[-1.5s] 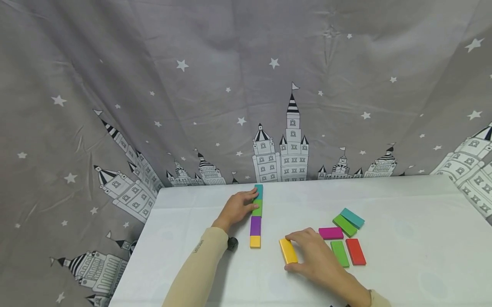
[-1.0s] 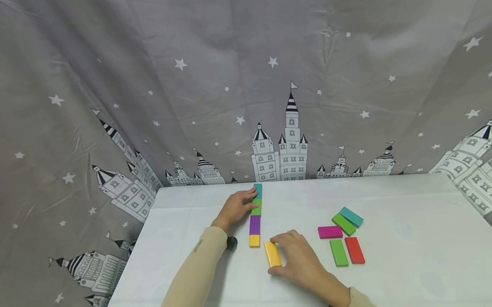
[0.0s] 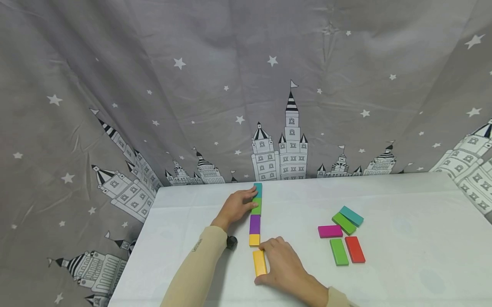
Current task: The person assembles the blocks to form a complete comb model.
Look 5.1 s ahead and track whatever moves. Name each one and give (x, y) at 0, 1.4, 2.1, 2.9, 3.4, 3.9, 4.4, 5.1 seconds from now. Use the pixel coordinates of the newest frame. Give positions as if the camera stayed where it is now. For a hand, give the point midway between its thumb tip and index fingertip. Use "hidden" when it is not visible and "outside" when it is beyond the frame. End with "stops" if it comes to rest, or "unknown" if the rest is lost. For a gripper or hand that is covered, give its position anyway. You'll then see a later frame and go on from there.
green block: (339, 252) (339, 252) (339, 252) (339, 252) (339, 252) (339, 252) (338, 253) (316, 255)
right hand: (248, 264) (245, 260) (270, 242) (316, 242) (324, 247) (327, 250) (326, 252) (305, 255)

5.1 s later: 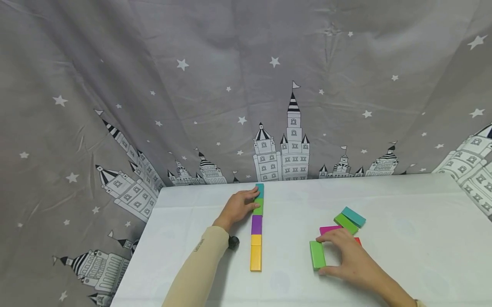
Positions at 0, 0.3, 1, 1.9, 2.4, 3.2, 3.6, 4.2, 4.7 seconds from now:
green block: (317, 255) (307, 258) (280, 269) (259, 283) (258, 288) (257, 288) stops
right hand: (307, 256) (296, 258) (269, 269) (248, 284) (247, 289) (247, 288) (245, 288) (245, 287) (263, 253)

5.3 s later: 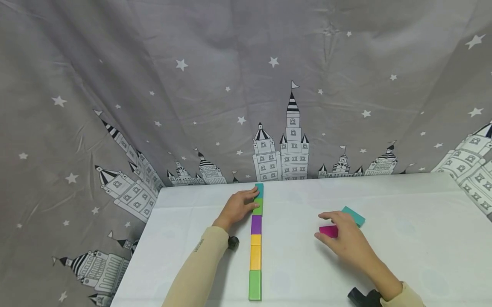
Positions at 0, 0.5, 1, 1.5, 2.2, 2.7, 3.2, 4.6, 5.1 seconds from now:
magenta block: (330, 231) (330, 231) (332, 231) (330, 231) (323, 219) (311, 205) (300, 196) (278, 188) (274, 187)
right hand: (308, 225) (322, 227) (326, 230) (324, 230) (317, 219) (306, 205) (295, 196) (272, 187) (268, 186)

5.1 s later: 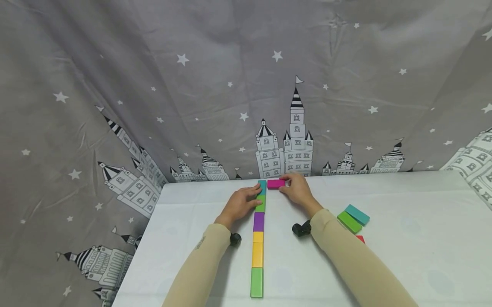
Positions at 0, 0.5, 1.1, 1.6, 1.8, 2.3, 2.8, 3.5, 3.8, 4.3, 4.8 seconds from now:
right hand: (270, 183) (270, 183) (269, 183) (272, 181) (275, 178) (294, 176) (316, 192) (340, 216) (345, 224) (343, 228) (338, 226)

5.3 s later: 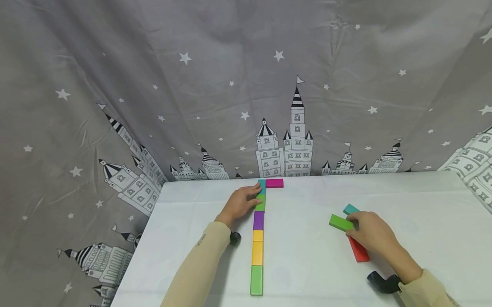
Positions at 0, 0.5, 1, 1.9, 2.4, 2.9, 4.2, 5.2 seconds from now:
green block: (341, 223) (339, 216) (328, 205) (297, 195) (287, 195) (281, 193) (277, 194) (274, 195)
right hand: (338, 226) (336, 220) (325, 207) (294, 196) (283, 196) (277, 193) (271, 193) (269, 193)

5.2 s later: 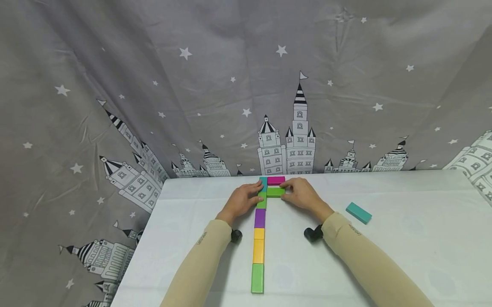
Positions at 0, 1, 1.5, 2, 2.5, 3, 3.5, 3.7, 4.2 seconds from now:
teal block: (358, 213) (358, 213) (358, 213) (358, 213) (358, 213) (358, 213) (355, 211) (351, 209) (338, 207)
right hand: (271, 191) (303, 184) (335, 197) (349, 205) (350, 216) (353, 218) (350, 215) (345, 212) (334, 208)

